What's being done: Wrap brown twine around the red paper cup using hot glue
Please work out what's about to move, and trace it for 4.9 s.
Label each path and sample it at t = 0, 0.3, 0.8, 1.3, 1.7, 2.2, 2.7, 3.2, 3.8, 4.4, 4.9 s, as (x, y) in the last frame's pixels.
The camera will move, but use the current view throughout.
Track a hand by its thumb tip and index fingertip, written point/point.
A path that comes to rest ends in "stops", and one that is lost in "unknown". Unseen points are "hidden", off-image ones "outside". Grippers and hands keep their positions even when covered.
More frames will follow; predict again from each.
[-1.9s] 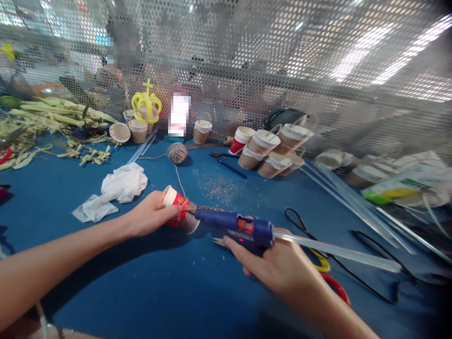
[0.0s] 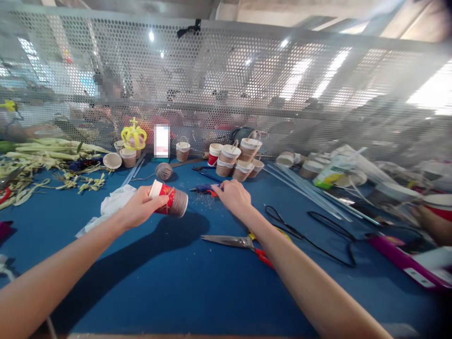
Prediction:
red paper cup partly wrapped in twine: (169, 200) (166, 203) (186, 237) (186, 243) (182, 230) (183, 234) (184, 235) (185, 233) (185, 234) (186, 235) (183, 229)
left hand: (170, 197)/(168, 203) (167, 200)/(167, 207) (184, 246)/(172, 254) (185, 245)/(175, 253) (185, 224)/(181, 234) (185, 228)/(180, 234) (186, 231)/(183, 237) (186, 235)/(184, 242) (185, 239)/(174, 249) (185, 242)/(174, 252) (183, 226)/(186, 226)
right hand: (212, 185)/(213, 187) (193, 203)/(196, 214) (193, 202)/(174, 221) (184, 233)/(184, 231) (193, 211)/(197, 216) (192, 213)/(191, 207) (192, 211)/(191, 207) (190, 212)/(190, 208) (192, 210)/(192, 206) (189, 215)/(189, 211) (191, 206)/(186, 206)

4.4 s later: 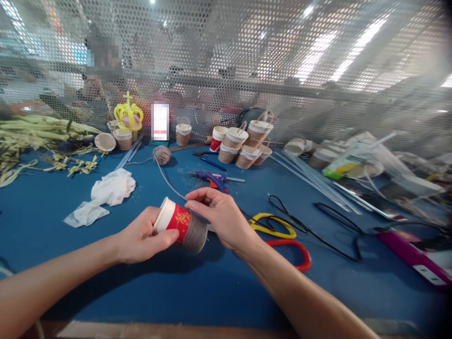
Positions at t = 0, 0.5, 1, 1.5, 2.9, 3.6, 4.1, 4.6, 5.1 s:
red paper cup partly wrapped in twine: (182, 225) (179, 219) (171, 206) (173, 206) (168, 207) (166, 208) (170, 205) (170, 209) (162, 208)
blue hot glue gun: (213, 180) (213, 180) (213, 180) (213, 180) (213, 180) (213, 180) (214, 181) (238, 170) (211, 208)
brown twine strand: (170, 186) (165, 185) (155, 178) stops
left hand: (180, 234)/(167, 244) (178, 216)/(182, 216) (168, 195)/(177, 194) (171, 197)/(179, 195) (173, 192)/(174, 200) (170, 194)/(168, 199) (175, 200)/(173, 210) (171, 204)/(173, 212) (168, 199)/(170, 206)
right hand: (186, 204)/(187, 199) (189, 194)/(184, 193) (178, 212)/(182, 185) (182, 211)/(184, 189) (175, 225)/(178, 198) (173, 227)/(176, 198) (217, 186)/(219, 185) (225, 183)/(224, 180) (202, 220)/(203, 225)

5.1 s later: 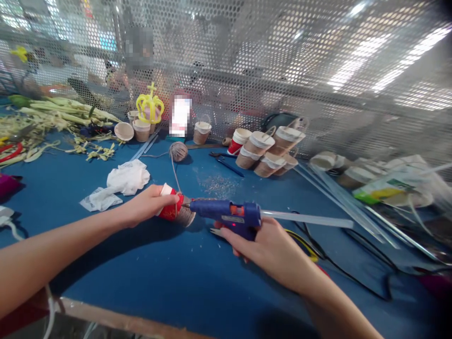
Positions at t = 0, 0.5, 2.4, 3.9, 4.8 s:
blue hot glue gun: (230, 215) (225, 226) (229, 224) (237, 218) (237, 212)
left hand: (183, 198)/(184, 205) (181, 197)/(189, 203) (183, 201)/(191, 210) (183, 205)/(185, 218) (183, 207)/(182, 220)
right hand: (219, 227)/(219, 231) (220, 233)/(216, 236) (224, 233)/(222, 240) (223, 228)/(237, 245) (226, 224)/(250, 252)

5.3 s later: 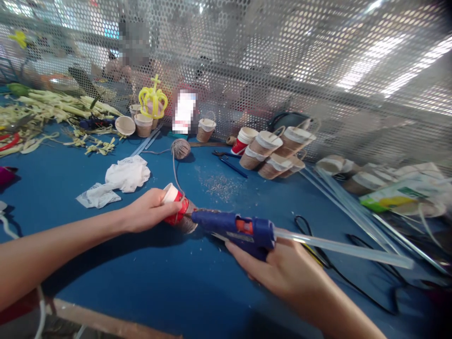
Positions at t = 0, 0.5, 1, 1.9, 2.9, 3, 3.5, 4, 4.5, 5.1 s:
red paper cup partly wrapped in twine: (179, 208) (178, 207) (179, 206) (181, 212) (181, 212) (181, 212) (182, 212) (182, 214) (183, 215) (186, 223)
blue hot glue gun: (237, 229) (235, 234) (230, 238) (242, 215) (245, 215) (245, 214) (259, 194) (232, 181) (219, 177) (225, 182)
brown twine strand: (175, 173) (175, 173) (175, 173) (175, 173) (175, 173) (175, 173) (175, 173) (175, 173) (175, 173) (202, 175)
left hand: (184, 205)/(191, 217) (184, 205)/(188, 219) (182, 204)/(191, 214) (179, 213)/(171, 223) (180, 212)/(172, 223) (180, 212)/(171, 224) (181, 210)/(170, 222) (183, 213)/(170, 224) (182, 214)/(171, 225) (189, 213)/(183, 223)
right hand: (230, 237)/(234, 249) (227, 241)/(229, 251) (225, 247)/(225, 251) (228, 227)/(251, 256) (229, 230)/(255, 263) (229, 230)/(260, 266) (245, 206)/(241, 214) (226, 182)/(230, 192) (209, 177)/(209, 189) (206, 192)/(207, 197)

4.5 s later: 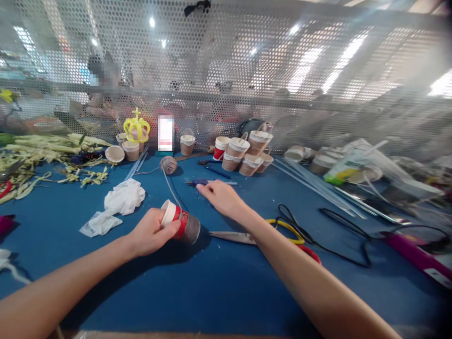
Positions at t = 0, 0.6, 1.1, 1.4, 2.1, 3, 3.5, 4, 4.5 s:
red paper cup partly wrapped in twine: (181, 223) (184, 229) (184, 231) (187, 236) (188, 236) (188, 236) (188, 238) (176, 217) (173, 212)
brown twine strand: (169, 187) (190, 186) (191, 186) (186, 192) (186, 198) (184, 196) (182, 198) (176, 190) (176, 190)
left hand: (180, 222)/(172, 235) (185, 219)/(182, 230) (187, 221)/(183, 230) (189, 228)/(182, 241) (187, 235)/(177, 250) (183, 241)/(169, 256) (183, 242)/(170, 257) (175, 203)/(180, 208) (169, 192)/(177, 200)
right hand: (197, 186)/(200, 196) (194, 198)/(196, 202) (200, 197)/(206, 202) (197, 194)/(202, 200) (193, 202)/(196, 209) (190, 207)/(193, 214) (186, 212)/(191, 218) (197, 190)/(188, 200) (183, 223)/(183, 197)

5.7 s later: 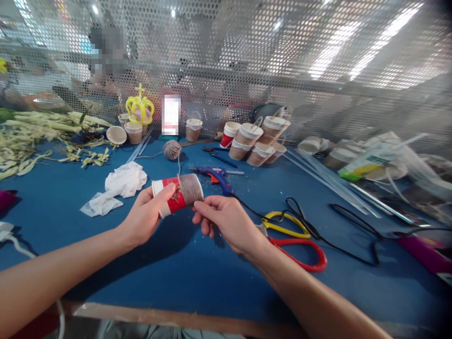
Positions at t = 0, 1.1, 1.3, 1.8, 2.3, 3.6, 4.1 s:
red paper cup partly wrapped in twine: (178, 194) (183, 204) (183, 205) (181, 204) (182, 204) (176, 201) (172, 203)
blue hot glue gun: (216, 175) (216, 175) (216, 175) (216, 175) (216, 175) (247, 173) (221, 204)
left hand: (176, 183)/(185, 185) (186, 195)/(185, 200) (184, 193)/(183, 201) (181, 200)/(182, 207) (182, 202)/(181, 212) (179, 189)/(176, 200) (177, 190)/(178, 199)
right hand: (193, 201)/(197, 215) (190, 220)/(193, 195) (190, 220)/(193, 194) (200, 201)/(196, 195) (199, 200)/(197, 198) (230, 182)/(233, 187) (210, 216)/(216, 220)

